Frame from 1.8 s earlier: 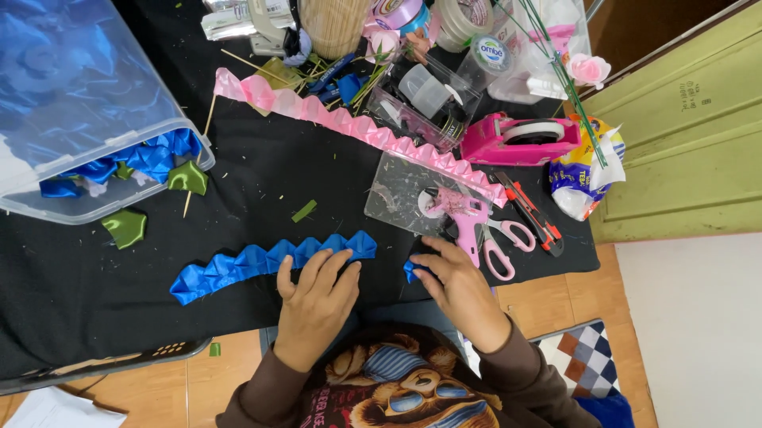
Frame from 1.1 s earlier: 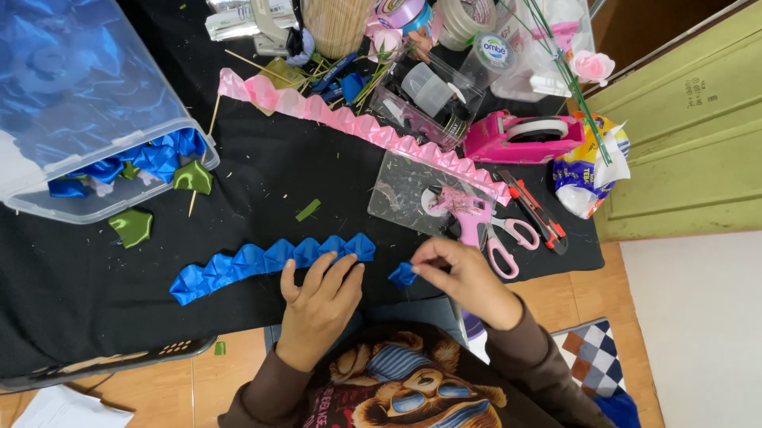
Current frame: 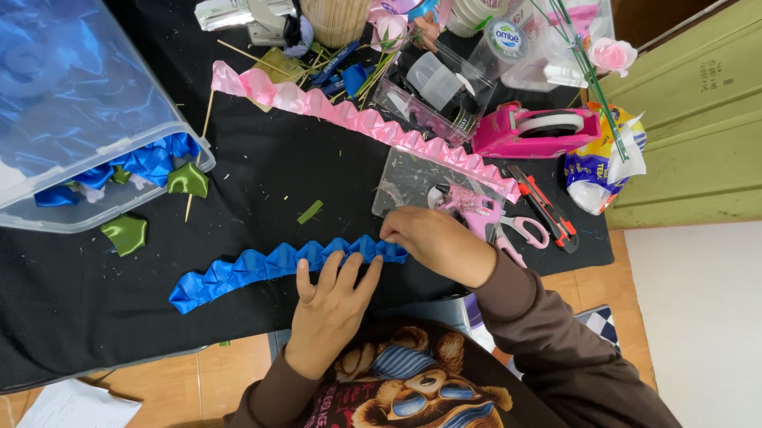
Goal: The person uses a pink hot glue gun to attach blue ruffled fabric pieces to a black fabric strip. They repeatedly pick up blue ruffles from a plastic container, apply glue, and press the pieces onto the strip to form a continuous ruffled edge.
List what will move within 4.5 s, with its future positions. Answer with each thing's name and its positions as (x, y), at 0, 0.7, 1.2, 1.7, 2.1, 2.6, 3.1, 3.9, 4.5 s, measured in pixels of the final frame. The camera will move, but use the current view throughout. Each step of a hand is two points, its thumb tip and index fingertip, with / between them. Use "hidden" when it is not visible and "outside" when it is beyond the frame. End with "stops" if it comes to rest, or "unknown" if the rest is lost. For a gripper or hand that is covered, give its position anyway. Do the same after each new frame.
left hand: (357, 274)/(376, 264) (369, 282)/(369, 278) stops
right hand: (394, 234)/(389, 241) (394, 264)/(378, 253) (392, 263)/(381, 253) (396, 266)/(379, 261) (396, 265)/(379, 261) (398, 265)/(376, 252) (384, 269)/(382, 257) (382, 259)/(382, 257) (385, 262)/(376, 263)

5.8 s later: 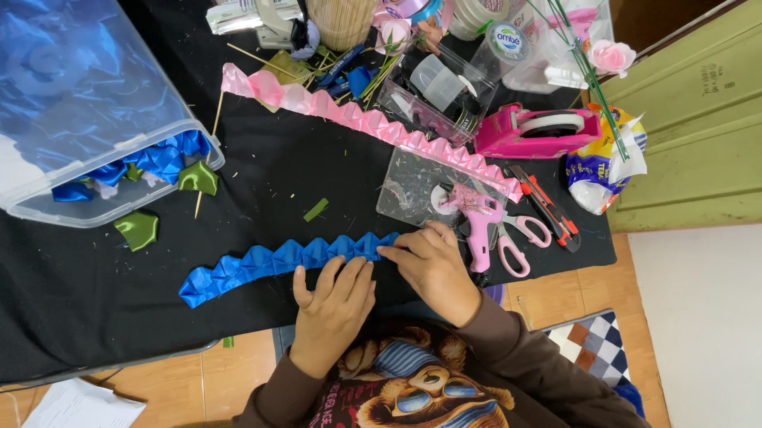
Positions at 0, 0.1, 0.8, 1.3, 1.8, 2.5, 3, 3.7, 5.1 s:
pink hot glue gun: (477, 212) (477, 212) (477, 212) (476, 209) (478, 211) (478, 207) (488, 198) (518, 229) (453, 252)
folded blue satin petal: hidden hidden hidden hidden hidden (366, 264) (410, 268) (428, 260) hidden
left hand: (371, 280)/(369, 269) (372, 280)/(368, 269) (364, 296)/(355, 272) (240, 228)/(240, 225) (147, 158)/(150, 130) (359, 272)/(349, 245) (403, 278)/(401, 254) (419, 274)/(415, 253) (398, 288)/(414, 280)
right hand: (395, 253)/(379, 248) (396, 253)/(381, 249) (422, 258)/(398, 257) (475, 249)/(496, 229) (479, 237)/(492, 221) (477, 240)/(499, 220) (492, 228)/(496, 212) (496, 257)/(488, 234) (452, 271)/(459, 267)

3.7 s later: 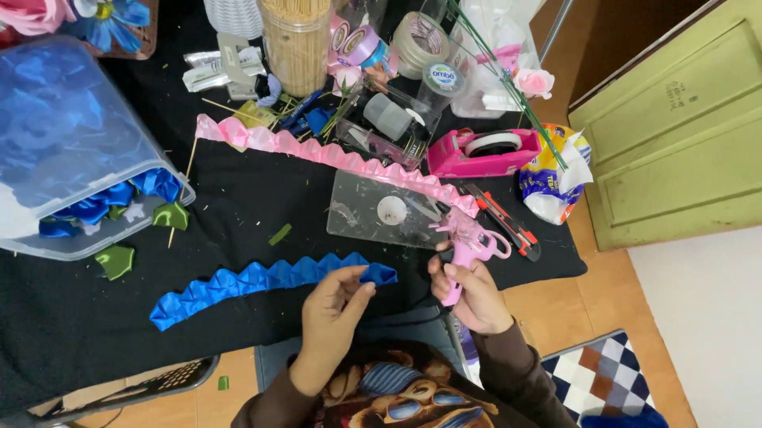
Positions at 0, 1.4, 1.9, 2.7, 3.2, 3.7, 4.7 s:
pink hot glue gun: (466, 241) (409, 268) (407, 266) (405, 264) (405, 263) (406, 260) (441, 223)
left hand: (370, 287)/(367, 268) (357, 304)/(371, 295) stops
right hand: (446, 268)/(440, 248) (407, 284)/(415, 281) (407, 281)/(430, 275) (405, 280)/(417, 278) (406, 278)/(427, 274) (407, 274)/(432, 271) (436, 250)/(429, 218)

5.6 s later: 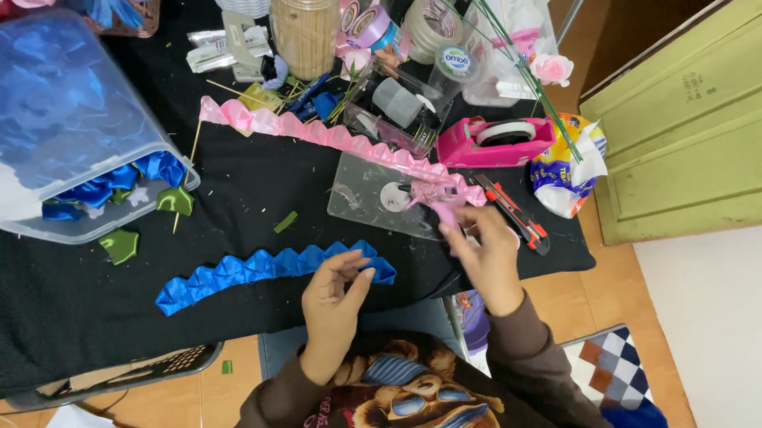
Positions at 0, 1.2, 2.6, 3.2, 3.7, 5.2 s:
folded blue satin petal: (380, 271) (382, 249) (383, 249) (388, 250) (384, 250) (372, 263)
left hand: (369, 273)/(361, 253) (372, 278)/(369, 265) (372, 287)/(375, 265) (370, 287)/(377, 260) (369, 285)/(372, 261) (320, 303)/(324, 290)
right hand: (444, 227)/(456, 217) (392, 256)/(396, 258) (405, 267)/(384, 260) (408, 279)/(390, 258) (408, 272)/(393, 250) (389, 274)/(366, 264)

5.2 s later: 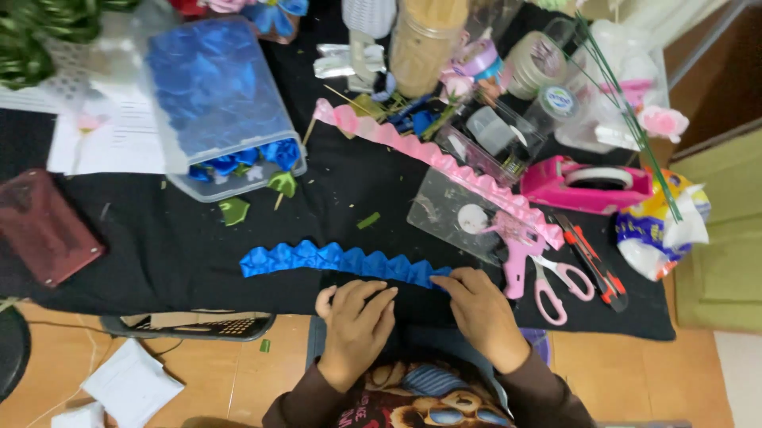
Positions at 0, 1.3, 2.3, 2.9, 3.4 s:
pink hot glue gun: (517, 241) (517, 241) (517, 240) (538, 237) (568, 271)
folded blue satin petal: hidden (439, 280) (482, 276) stops
left hand: (389, 301)/(395, 290) (415, 288)/(426, 285) (446, 316)/(452, 286) (429, 305)/(436, 302) (432, 304)/(442, 302)
right hand: (454, 291)/(434, 276) (484, 284)/(465, 268) (503, 276)/(535, 261) (530, 275)/(548, 255) (556, 290)/(537, 276)

